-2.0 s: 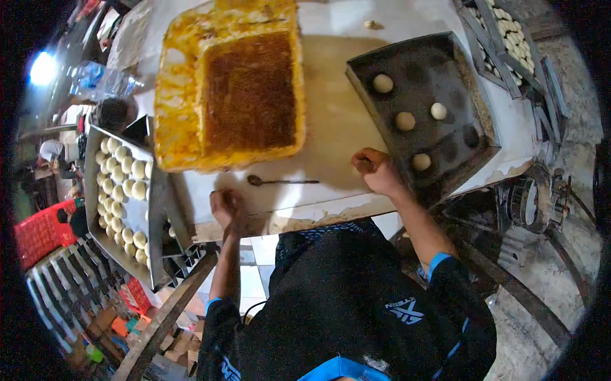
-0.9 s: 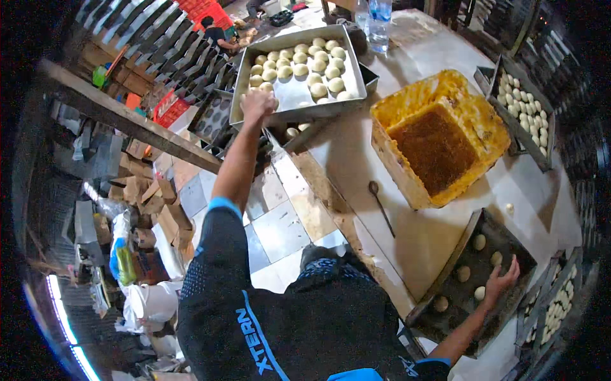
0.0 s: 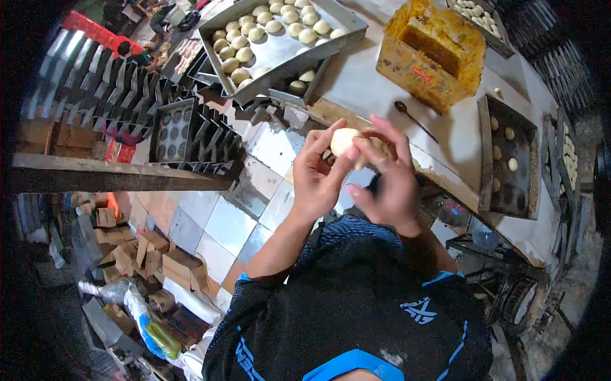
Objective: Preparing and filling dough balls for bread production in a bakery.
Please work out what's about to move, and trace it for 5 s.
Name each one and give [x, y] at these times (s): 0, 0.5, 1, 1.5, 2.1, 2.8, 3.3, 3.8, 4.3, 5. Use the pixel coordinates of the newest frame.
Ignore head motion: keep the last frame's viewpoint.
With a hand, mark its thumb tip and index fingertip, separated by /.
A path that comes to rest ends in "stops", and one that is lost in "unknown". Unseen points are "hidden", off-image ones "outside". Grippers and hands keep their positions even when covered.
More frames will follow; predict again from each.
dough ball: [345, 143] [362, 109] [376, 98] [382, 100] [391, 83] [390, 95] [366, 109] [363, 188] [497, 189] [505, 181]
metal spoon: [414, 119] [414, 119] [407, 125] [448, 74] [449, 71] [416, 116] [425, 124] stops
left hand: [356, 151]/[347, 123] [371, 100]/[377, 107] [369, 84]/[376, 89] [381, 87]/[378, 85] [388, 69]/[392, 69] [383, 85]/[391, 87] [383, 139]/[362, 98] [369, 200]/[361, 175] [500, 181]/[505, 191] [523, 191]/[516, 186]
right hand: [352, 173]/[357, 136] [383, 83]/[378, 92] [418, 132]/[421, 133] [461, 73]/[460, 74] [464, 71]/[463, 79] [421, 120]/[421, 109] [382, 119]/[389, 111] [373, 194]/[374, 177] [513, 196]/[521, 183] [536, 203]/[539, 189]

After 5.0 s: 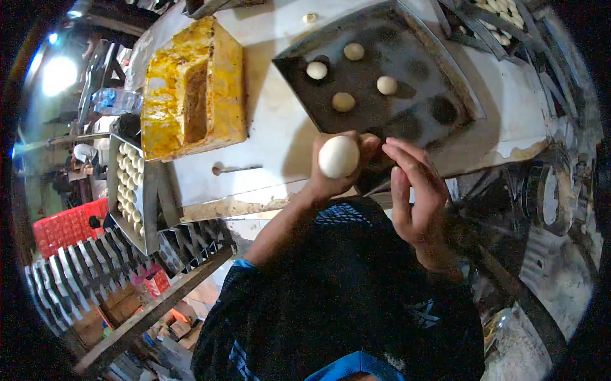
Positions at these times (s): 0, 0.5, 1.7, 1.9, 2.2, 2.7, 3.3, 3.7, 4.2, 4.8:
dough ball: [339, 156] [389, 169] [408, 123] stops
dough ball: [365, 143] [365, 143] [365, 143] [365, 143] [365, 143] [365, 143] [365, 135] [364, 140] [363, 148] [333, 217]
left hand: [371, 150]/[354, 154] [389, 184]/[388, 169] [200, 185]/[201, 178] [197, 176]/[196, 171] [200, 165]/[197, 156] [311, 168]/[307, 151] [344, 151]/[316, 129] [338, 150]/[310, 129] [337, 147]/[310, 126] [264, 261]/[259, 258]
right hand: [379, 177]/[370, 151] [392, 157]/[390, 150] [177, 153]/[174, 148] [174, 153]/[171, 151] [224, 153]/[229, 147] [388, 132]/[385, 125] [367, 149]/[356, 136] [365, 147]/[356, 140] [373, 159]/[357, 126] [262, 224]/[253, 217]

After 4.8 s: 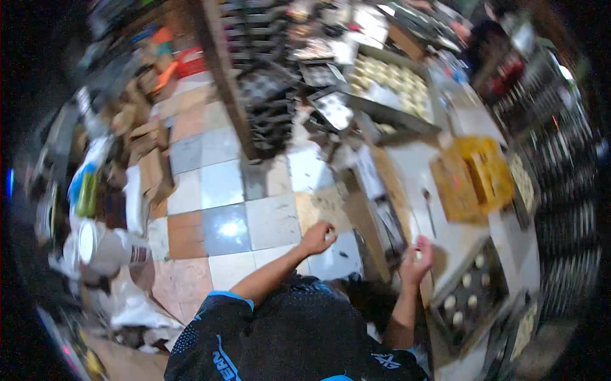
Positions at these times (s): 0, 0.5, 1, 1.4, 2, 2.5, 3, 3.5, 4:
left hand: [335, 235]/[331, 226] [201, 248]/[203, 248] [162, 303]/[167, 308] [150, 312]/[157, 316] [104, 305]/[109, 309] [100, 313]/[102, 314] [96, 316]/[97, 315] [97, 312]/[98, 310] [90, 306]/[91, 305]
right hand: [410, 245]/[417, 238] [292, 226]/[297, 226] [158, 161]/[162, 158] [101, 245]/[101, 243] [63, 244]/[64, 243] [65, 262]/[66, 263] unknown

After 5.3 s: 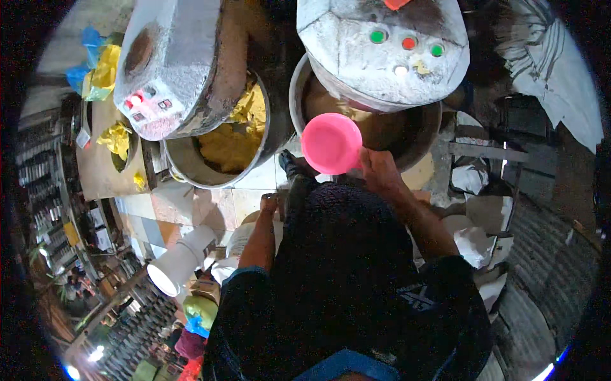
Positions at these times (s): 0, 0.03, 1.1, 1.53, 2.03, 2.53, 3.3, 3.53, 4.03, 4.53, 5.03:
pink plastic scoop: [332, 144] [333, 143] [331, 147] [329, 151] [328, 152] [327, 153] [325, 152] [324, 152] [322, 152] [287, 117] [132, 61]
left hand: [278, 192]/[277, 190] [277, 192]/[276, 190] [272, 203]/[272, 196] [275, 198]/[269, 207] [272, 204]/[273, 203] [274, 203]/[276, 200] [276, 197]/[274, 201] [274, 196]/[273, 197] [271, 201]/[270, 202] [264, 211]/[261, 210] [250, 250]/[252, 247]
right hand: [357, 161]/[361, 157] [356, 161]/[361, 157] [357, 159]/[358, 156] [353, 164]/[356, 160] [354, 168]/[357, 162] [352, 166]/[356, 162] [352, 167]/[352, 159] [350, 163]/[349, 160] [352, 162]/[349, 152] [317, 111]/[331, 111] [137, 32]/[159, 39]

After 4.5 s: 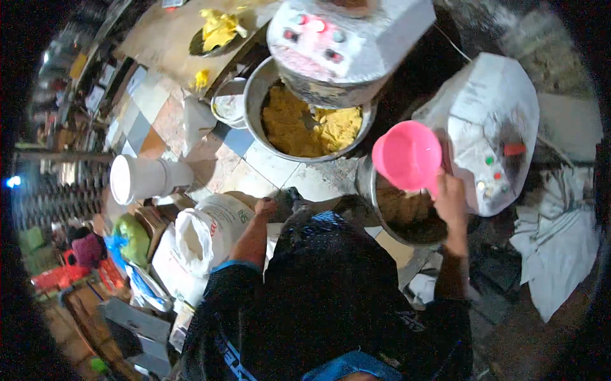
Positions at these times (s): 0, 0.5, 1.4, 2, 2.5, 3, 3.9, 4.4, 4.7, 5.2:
pink plastic scoop: [409, 156] [375, 11] outside hidden hidden hidden hidden hidden hidden hidden
left hand: [271, 199]/[267, 196] [229, 222]/[232, 220] [214, 178]/[217, 180] [170, 157]/[175, 158] [134, 132]/[138, 133] [127, 149]/[128, 149] [99, 108]/[102, 111] [85, 139]/[89, 141] [83, 162]/[86, 162] [78, 161]/[78, 160]
right hand: [437, 172]/[436, 177] [414, 12]/[418, 34] outside [65, 94]/[59, 95] [38, 130]/[37, 125] [48, 96]/[48, 91] [121, 83]/[124, 83] [98, 73]/[100, 73] [95, 85]/[99, 81] [101, 83]/[103, 82]

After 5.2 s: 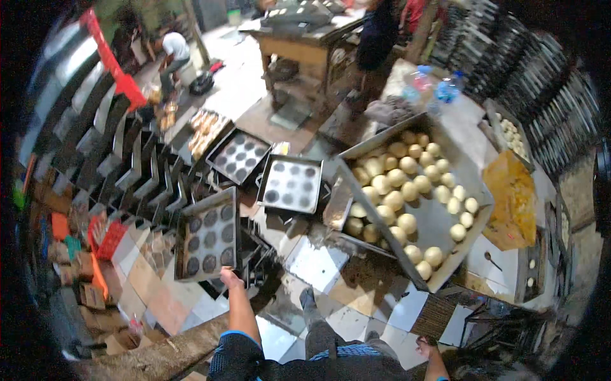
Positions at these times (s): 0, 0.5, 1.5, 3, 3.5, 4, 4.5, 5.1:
empty metal baking tray: [208, 236] [319, 264] [565, 281] [546, 291] [558, 296] hidden hidden hidden
dough ball: hidden hidden hidden [449, 197] [515, 214] [541, 287] [529, 288] [502, 257]
left hand: [227, 263]/[228, 264] [307, 323]/[305, 328] [531, 304]/[535, 280] [458, 203]/[445, 195] [513, 226]/[515, 205] [542, 290]/[543, 278] [536, 288]/[532, 283] [503, 256]/[500, 259]
right hand: [417, 340]/[418, 339] [449, 326]/[454, 315] [529, 319]/[525, 315] [547, 307]/[549, 312] [530, 248]/[525, 241] [547, 291]/[548, 275] [538, 275]/[532, 269] [484, 269]/[484, 266]

